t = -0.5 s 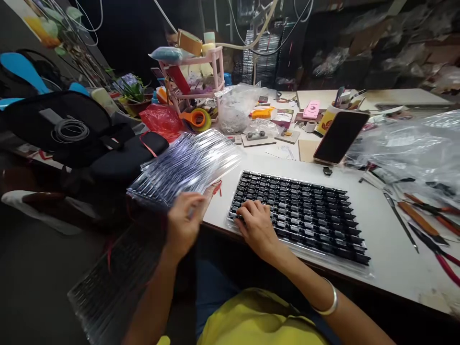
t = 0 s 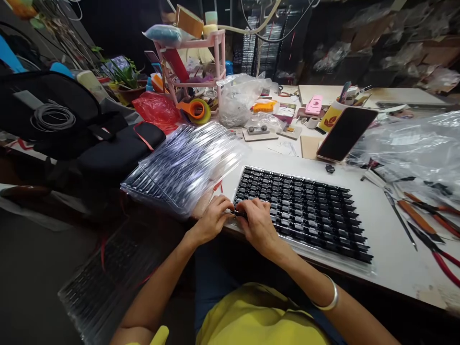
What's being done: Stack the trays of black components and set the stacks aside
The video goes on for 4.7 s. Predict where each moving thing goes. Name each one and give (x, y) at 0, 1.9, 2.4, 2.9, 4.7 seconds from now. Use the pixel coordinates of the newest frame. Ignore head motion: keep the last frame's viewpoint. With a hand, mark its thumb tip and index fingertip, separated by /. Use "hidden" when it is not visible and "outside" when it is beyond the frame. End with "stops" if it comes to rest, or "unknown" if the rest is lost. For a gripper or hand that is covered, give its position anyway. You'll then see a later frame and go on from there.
tray of black components: (302, 213) (302, 213) (302, 213) (302, 213) (344, 219)
clear plastic tray lid: (194, 163) hidden (266, 115) (296, 215) (332, 218)
left hand: (231, 212)/(235, 213) (192, 184)/(189, 178) (192, 181)/(181, 160) (232, 194)/(233, 186) (234, 202)/(235, 195)

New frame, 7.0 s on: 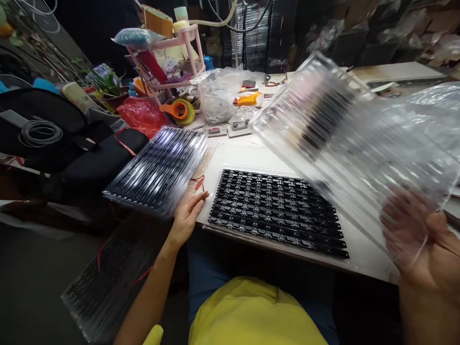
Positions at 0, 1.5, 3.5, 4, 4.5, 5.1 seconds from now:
tray of black components: (275, 208) (275, 208) (266, 196) (284, 230) (292, 251) (283, 206)
clear ribbed plastic tray: (356, 153) (316, 134) (266, 195) (284, 228) (291, 249) hidden
left hand: (205, 201)/(207, 192) (206, 168)/(209, 164) (254, 206)/(243, 178) (211, 223)/(223, 207) (212, 226)/(222, 214) (227, 175)/(223, 184)
right hand: (428, 207)/(413, 189) (410, 198)/(390, 176) unknown

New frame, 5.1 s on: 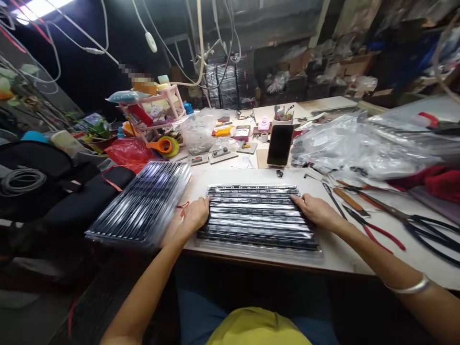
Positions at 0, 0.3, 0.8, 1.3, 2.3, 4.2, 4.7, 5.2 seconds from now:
tray of black components: (257, 218) (252, 220) (254, 218) (254, 218) (254, 218) outside outside hidden
clear plastic tray lid: (257, 217) (252, 218) (254, 216) (254, 216) (254, 216) outside outside hidden
left hand: (208, 197)/(206, 207) (224, 198)/(221, 187) (225, 202)/(222, 188) (250, 232)/(247, 199) (247, 220)/(240, 199) outside outside outside
right hand: (292, 196)/(300, 206) (272, 201)/(272, 189) (272, 210)/(274, 191) (253, 229)/(254, 204) (253, 242)/(249, 214) outside outside unknown

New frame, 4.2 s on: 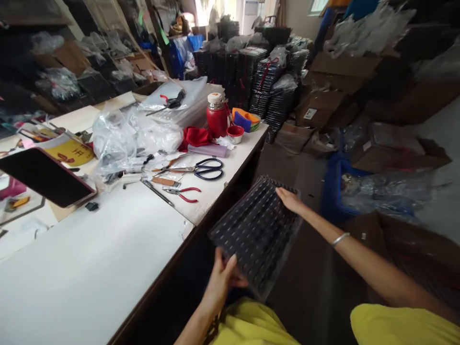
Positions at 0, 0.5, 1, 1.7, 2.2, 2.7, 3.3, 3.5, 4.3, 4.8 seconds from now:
tray of black components: (255, 235) (271, 215) hidden hidden hidden hidden hidden hidden hidden hidden
clear plastic tray lid: (255, 233) (270, 213) hidden hidden hidden hidden hidden hidden hidden hidden
clear plastic tray lid: hidden hidden hidden hidden hidden hidden hidden hidden (46, 310) outside
left hand: (238, 252)/(229, 245) (256, 234)/(256, 238) (238, 233)/(245, 241) unknown

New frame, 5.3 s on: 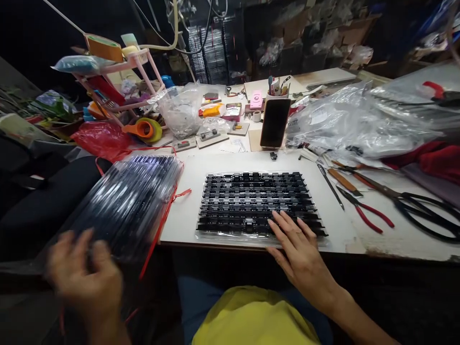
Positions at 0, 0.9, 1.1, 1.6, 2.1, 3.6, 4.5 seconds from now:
clear plastic tray lid: (173, 189) (112, 215) stops
right hand: (273, 244)/(267, 223) (287, 249)/(276, 231) (284, 250)/(273, 235) (260, 254)/(259, 222) (227, 256)/(228, 221) (242, 202)/(239, 176) (234, 198)/(230, 183)

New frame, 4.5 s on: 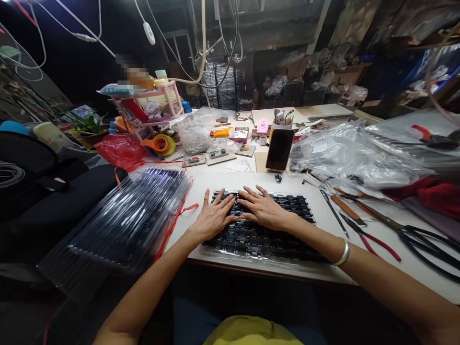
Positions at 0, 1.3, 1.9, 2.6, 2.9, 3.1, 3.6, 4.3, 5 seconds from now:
left hand: (237, 216)/(238, 199) (238, 216)/(235, 197) (231, 203)/(230, 190) (233, 192)/(236, 193) (229, 191)/(233, 189) (223, 194)/(229, 190) (221, 206)/(221, 193) (255, 215)/(254, 199) (258, 219)/(258, 200)
right hand: (240, 216)/(236, 201) (254, 204)/(240, 195) (280, 194)/(260, 181) (269, 205)/(259, 204) (251, 203)/(255, 206) (256, 195)/(256, 198) (280, 210)/(262, 205) (273, 208)/(261, 204) (266, 205)/(262, 205)

